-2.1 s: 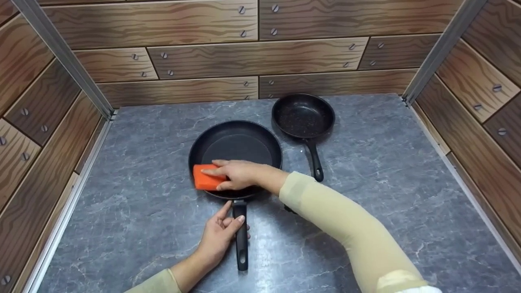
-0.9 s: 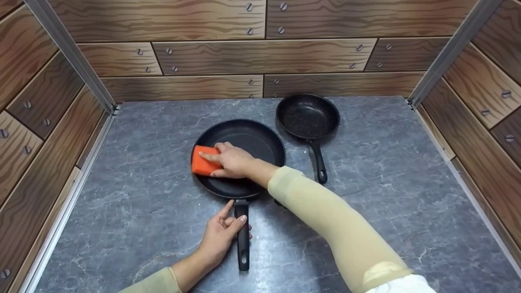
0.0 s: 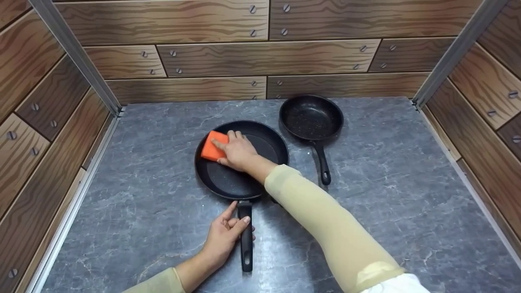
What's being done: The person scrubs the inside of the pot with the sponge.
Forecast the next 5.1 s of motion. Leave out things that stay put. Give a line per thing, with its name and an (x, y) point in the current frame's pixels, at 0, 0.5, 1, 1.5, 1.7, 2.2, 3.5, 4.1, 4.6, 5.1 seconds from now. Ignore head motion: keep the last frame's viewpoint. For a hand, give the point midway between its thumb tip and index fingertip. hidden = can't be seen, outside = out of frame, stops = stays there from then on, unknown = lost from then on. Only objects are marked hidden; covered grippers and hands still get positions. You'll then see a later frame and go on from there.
orange sponge: (216, 146) (227, 139) (238, 136) (250, 134) (253, 134) (260, 134) (270, 137) (272, 139) (274, 142) (276, 147)
right hand: (223, 153) (234, 147) (244, 144) (257, 141) (261, 140) (269, 142) (278, 146) (281, 150) (283, 154) (285, 157)

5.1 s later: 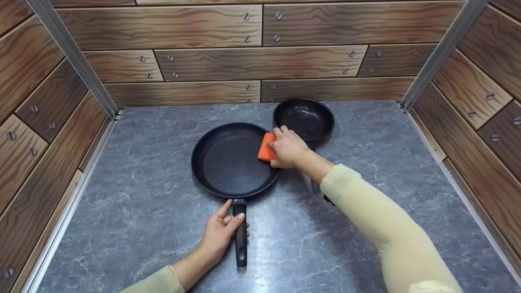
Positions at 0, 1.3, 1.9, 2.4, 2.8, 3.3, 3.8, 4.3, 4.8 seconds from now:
orange sponge: (269, 147) (271, 160) (270, 165) (268, 168) (268, 171) (266, 173) (263, 177) (255, 183) (241, 190)
right hand: (278, 158) (281, 169) (278, 172) (276, 175) (276, 176) (274, 178) (272, 182) (264, 187) (250, 192)

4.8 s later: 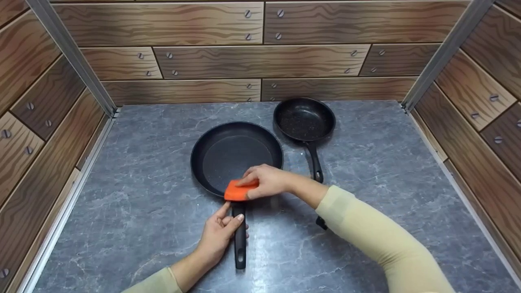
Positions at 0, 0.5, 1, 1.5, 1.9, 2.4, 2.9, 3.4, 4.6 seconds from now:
orange sponge: (240, 190) (226, 191) (214, 185) (208, 174) (208, 169) (210, 166) (213, 155) (224, 147) (247, 145)
right hand: (249, 193) (235, 194) (223, 189) (217, 179) (219, 178) (220, 176) (222, 165) (232, 156) (255, 155)

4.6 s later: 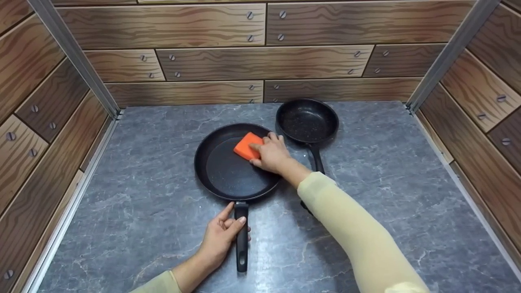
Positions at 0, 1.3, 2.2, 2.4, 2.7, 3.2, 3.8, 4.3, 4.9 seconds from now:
orange sponge: (250, 147) (258, 154) (262, 167) (260, 170) (258, 173) (252, 178) (239, 182) (227, 177) (221, 168)
right hand: (258, 157) (267, 164) (274, 176) (272, 179) (270, 182) (263, 187) (250, 191) (239, 185) (232, 177)

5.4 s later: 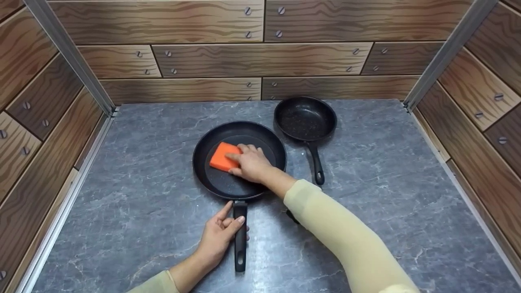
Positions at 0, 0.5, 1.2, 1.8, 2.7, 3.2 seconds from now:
orange sponge: (225, 157) (238, 154) (250, 154) (274, 146) (339, 148) (343, 162)
right hand: (235, 166) (247, 163) (261, 163) (285, 157) (348, 158) (351, 170)

